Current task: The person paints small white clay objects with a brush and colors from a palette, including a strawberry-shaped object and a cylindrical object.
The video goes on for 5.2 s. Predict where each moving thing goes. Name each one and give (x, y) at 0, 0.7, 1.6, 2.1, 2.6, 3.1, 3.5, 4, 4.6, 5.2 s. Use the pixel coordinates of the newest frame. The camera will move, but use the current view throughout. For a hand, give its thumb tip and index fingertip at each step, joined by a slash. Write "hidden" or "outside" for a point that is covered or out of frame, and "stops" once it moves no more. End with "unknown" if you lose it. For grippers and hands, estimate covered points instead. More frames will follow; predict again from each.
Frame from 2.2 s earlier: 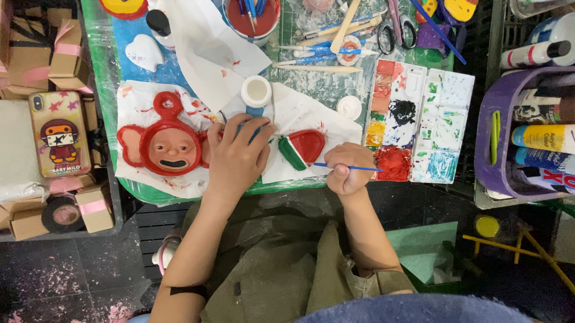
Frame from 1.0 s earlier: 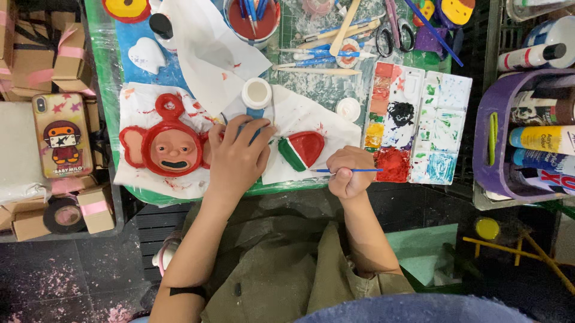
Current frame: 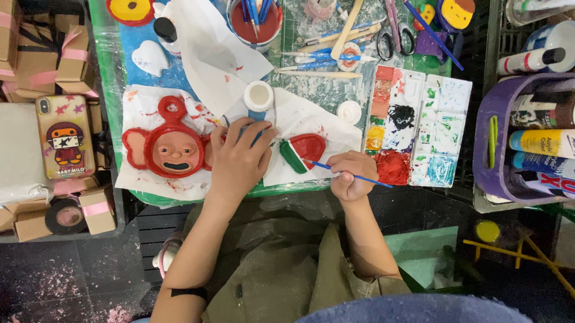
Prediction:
thin blue paintbrush: (348, 173) (347, 173) (354, 174) (352, 176) (354, 177) (361, 179) (399, 166) (424, 203) (362, 121) (338, 217)
red and green strawberry-shaped clay piece: (302, 152) (302, 152) (302, 152) (302, 152) (302, 152) (302, 152) (302, 152) (302, 152) (302, 152) (283, 146)
white tissue with a few red paint marks: (314, 129) (314, 129) (314, 129) (314, 129) (314, 129) (314, 129) (314, 129) (314, 129) (314, 129) (298, 156)
left hand: (266, 144)/(272, 132) (267, 143)/(272, 131) (266, 143)/(272, 131) (266, 141)/(272, 131) (267, 141)/(273, 131) (267, 141)/(273, 130) (266, 146)/(272, 134) (264, 153)/(266, 143) (263, 168)/(260, 165) (244, 129)/(245, 124)
right hand: (345, 171)/(338, 164) (343, 169)/(335, 166) (348, 168)/(340, 169) (347, 170)/(340, 172) (348, 171)/(341, 171) (358, 176)/(347, 174) (404, 171)/(405, 165) (426, 197)/(429, 198) (335, 145)/(342, 140) (316, 207)/(328, 206)

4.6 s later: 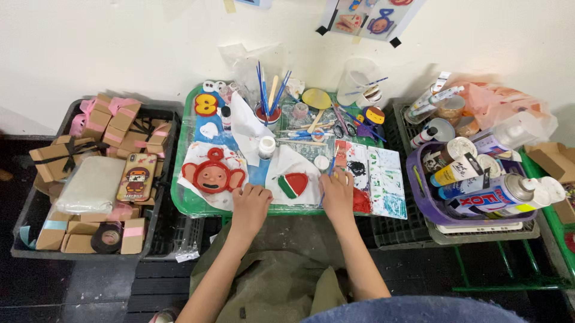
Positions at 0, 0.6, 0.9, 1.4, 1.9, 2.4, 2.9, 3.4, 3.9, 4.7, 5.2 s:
thin blue paintbrush: (332, 165) (323, 221) (349, 177) (325, 171) (315, 177) (308, 177) (310, 175) (311, 176) (322, 174) (314, 173) (320, 176)
white tissue with a few red paint marks: (296, 173) (294, 184) (294, 190) stops
left hand: (271, 199)/(269, 196) (261, 168)/(262, 164) (266, 194)/(265, 174) (282, 209)/(267, 171) stops
right hand: (319, 183)/(322, 178) (307, 215)/(315, 211) (362, 181)/(337, 166) (315, 167)/(309, 172) (308, 177)/(307, 179) (297, 178)/(297, 182) (298, 176)/(298, 180) (298, 177)/(298, 180) (309, 173)/(308, 176) (301, 173)/(301, 176) (306, 174)/(306, 177)

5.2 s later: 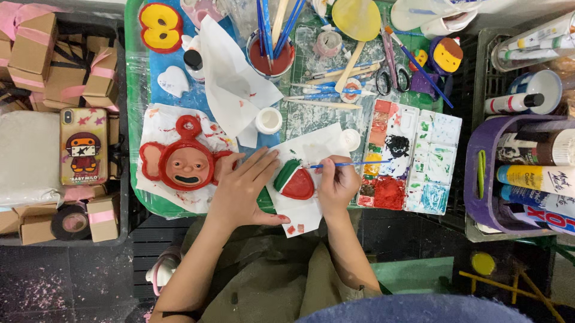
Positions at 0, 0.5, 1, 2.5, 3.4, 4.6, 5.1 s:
thin blue paintbrush: (345, 164) (353, 173) (328, 186) (348, 186) (339, 184) (357, 176) (367, 187)
right hand: (326, 159)/(325, 162) (336, 163)/(331, 165) (314, 171)/(315, 172) (318, 181)/(316, 183) (324, 170)/(321, 172) (341, 170)/(337, 169) (340, 176)/(335, 179)

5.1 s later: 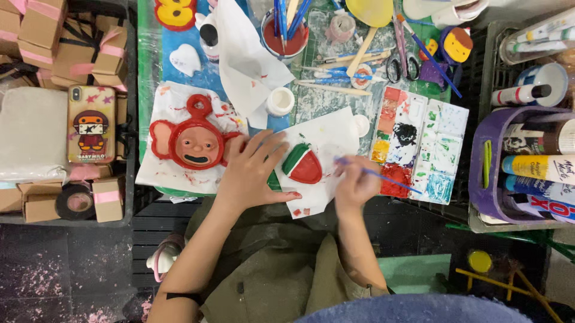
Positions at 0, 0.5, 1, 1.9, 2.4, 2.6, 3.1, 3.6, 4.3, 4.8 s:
thin blue paintbrush: (375, 174) (356, 143) (361, 179) (410, 224) (361, 181) (355, 171) stops
white tissue with a few red paint marks: (318, 158) (308, 164) (312, 173) (313, 180) (310, 174) stops
left hand: (297, 196)/(283, 146) (294, 197)/(271, 156) (307, 191)/(285, 139) (327, 145)/(338, 153) (309, 146)/(315, 149) (304, 149)/(314, 153) (302, 150)/(320, 153) stops
right hand: (348, 163)/(343, 167) (335, 141)/(345, 145) (340, 172)/(354, 178) (399, 222)/(395, 198) (353, 169)/(343, 171) (347, 162)/(339, 165) (340, 159)/(333, 162) stops

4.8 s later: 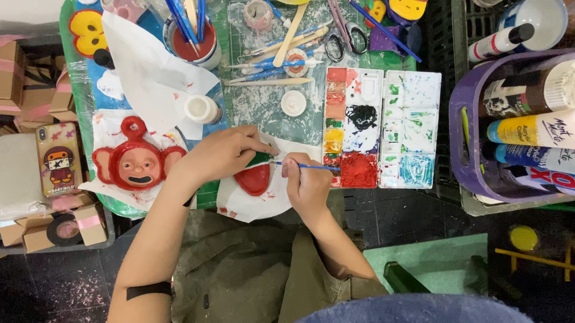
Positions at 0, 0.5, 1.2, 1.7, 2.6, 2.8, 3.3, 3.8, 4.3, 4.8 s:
thin blue paintbrush: (305, 165) (305, 165) (286, 167) (247, 164) (255, 161) (304, 168) (332, 197) (380, 243) (463, 264) (463, 252)
left hand: (249, 153)/(274, 153) (249, 153)/(274, 154) (219, 176)/(226, 160) (220, 177)/(222, 165) (219, 174)/(221, 162) (218, 175)/(219, 162) (220, 192)/(219, 180) (240, 210)/(234, 199) (291, 146)/(292, 125) (306, 104)/(315, 72)
right hand: (291, 156)/(285, 162) (293, 157)/(288, 162) (272, 166)/(269, 167) (235, 166)/(240, 168) (239, 163)/(245, 166) (277, 165)/(279, 171) (328, 175)/(322, 169) (369, 222)/(366, 201) (469, 254)/(450, 234) (465, 245)/(465, 245)

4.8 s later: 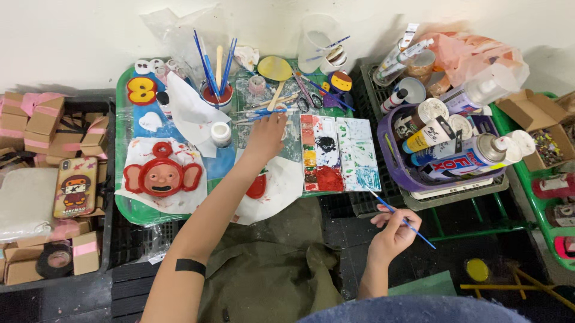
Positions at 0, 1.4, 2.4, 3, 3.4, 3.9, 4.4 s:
thin blue paintbrush: (401, 217) (349, 204) (305, 185) (305, 189) (298, 188) (297, 186) (306, 185)
small white paint bottle: (221, 135) (216, 129) (255, 173) (263, 198) (260, 199) (258, 195) (275, 200)
round white bottle cap: hidden (219, 122) (263, 170) (283, 191) (278, 197) (273, 190) (293, 199)
left hand: (279, 141)/(283, 118) (222, 133)/(216, 116) (255, 184)/(243, 157) (267, 213)/(254, 185) (261, 200)/(263, 189) (252, 189)/(256, 190) (266, 193)/(272, 190)
right hand: (400, 210)/(400, 212) (340, 199)/(341, 199) (282, 189)/(299, 189) (281, 198)/(302, 197) (277, 207)/(298, 201) (273, 199)/(293, 196) (286, 205)/(296, 192)

